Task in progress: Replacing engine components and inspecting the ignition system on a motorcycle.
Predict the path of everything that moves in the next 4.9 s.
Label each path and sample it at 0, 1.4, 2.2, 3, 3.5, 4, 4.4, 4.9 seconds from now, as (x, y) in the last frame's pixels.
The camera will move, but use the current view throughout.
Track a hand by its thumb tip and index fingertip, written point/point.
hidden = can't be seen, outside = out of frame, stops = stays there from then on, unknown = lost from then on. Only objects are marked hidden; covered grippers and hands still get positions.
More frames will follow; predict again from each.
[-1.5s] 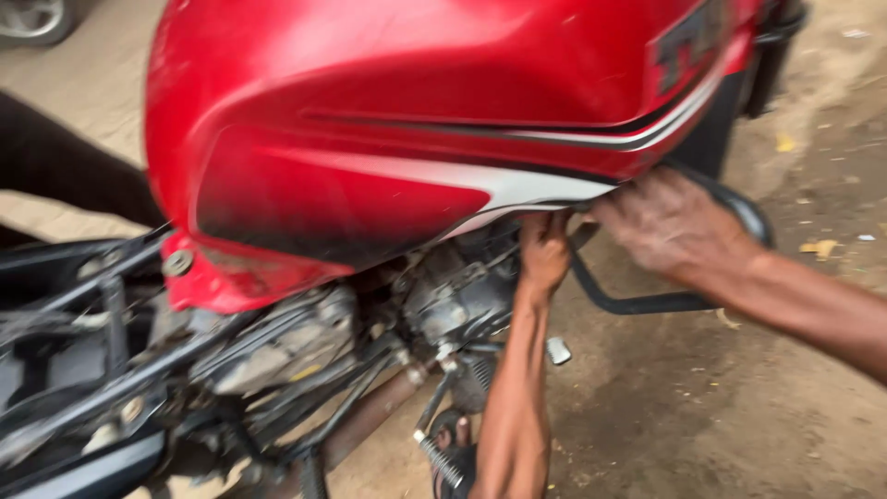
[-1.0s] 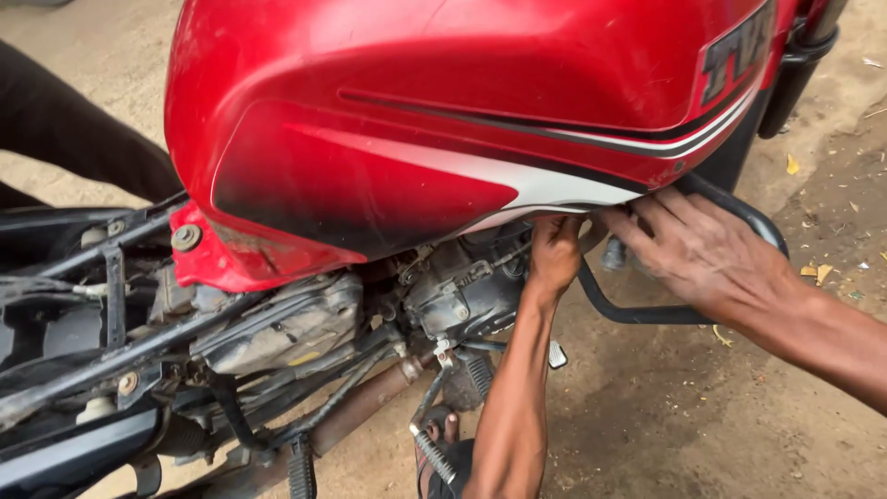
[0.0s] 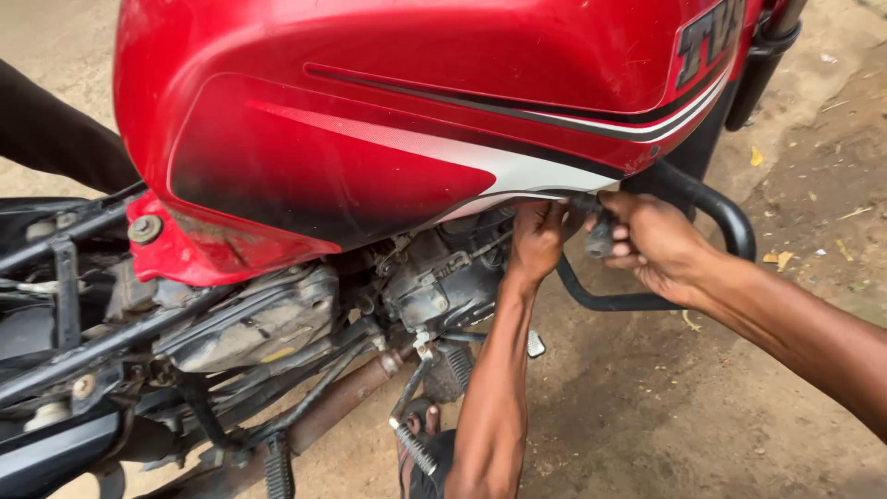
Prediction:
black spark plug cap with lead: (599, 234) (590, 235) hidden (572, 235) (591, 203) (572, 240) (587, 239) (589, 209)
left hand: (561, 201)/(574, 203) (555, 199)/(566, 192) (555, 200)/(564, 189) (555, 198)/(568, 195) (552, 200)/(562, 193) (551, 205)/(559, 189) (549, 197)/(556, 179) (561, 195)/(572, 191)
right hand: (612, 209)/(609, 200) (616, 210)/(607, 212) (592, 219)/(611, 193) (611, 215)/(601, 193) (604, 227)/(635, 234) (582, 222)/(613, 246) (621, 218)/(589, 184) (595, 200)/(591, 237)

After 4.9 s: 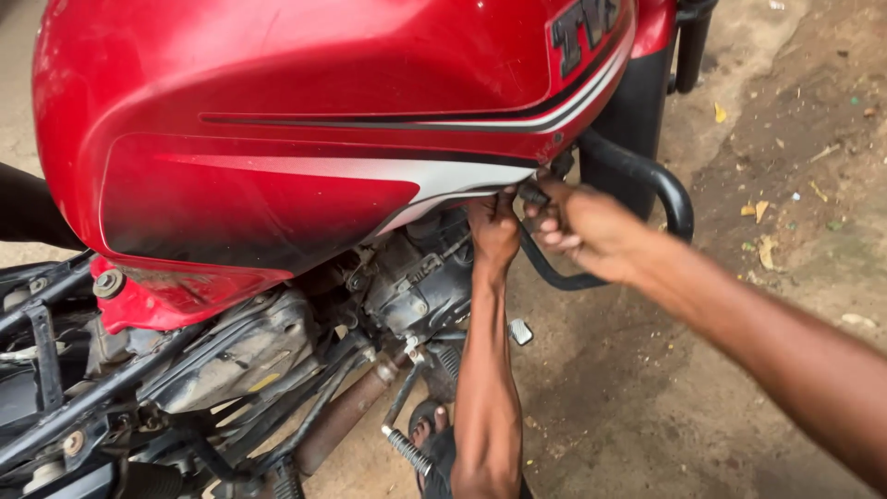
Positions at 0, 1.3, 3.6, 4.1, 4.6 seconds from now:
right hand: (536, 186)/(541, 222) (565, 184)/(552, 200) unknown

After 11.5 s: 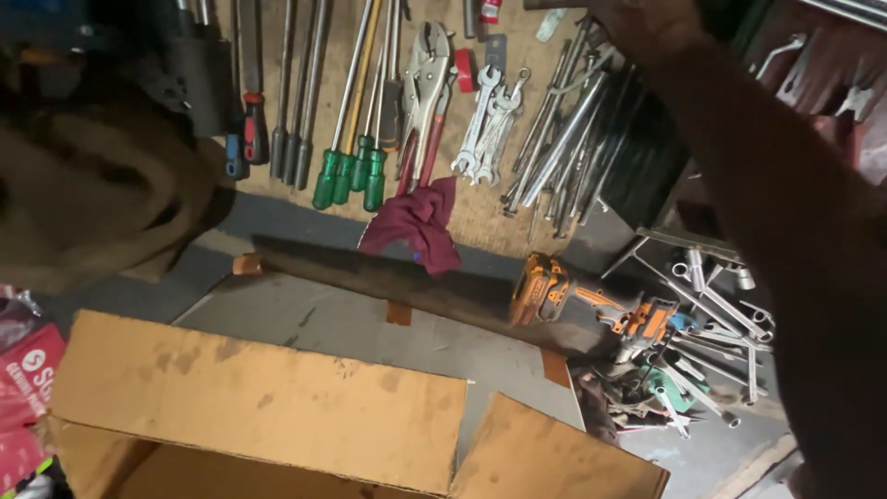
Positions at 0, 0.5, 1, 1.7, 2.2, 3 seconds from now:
blue Y-shaped socket wrench: (679, 323) (679, 323) (679, 323) (699, 347) (733, 277) (733, 277)

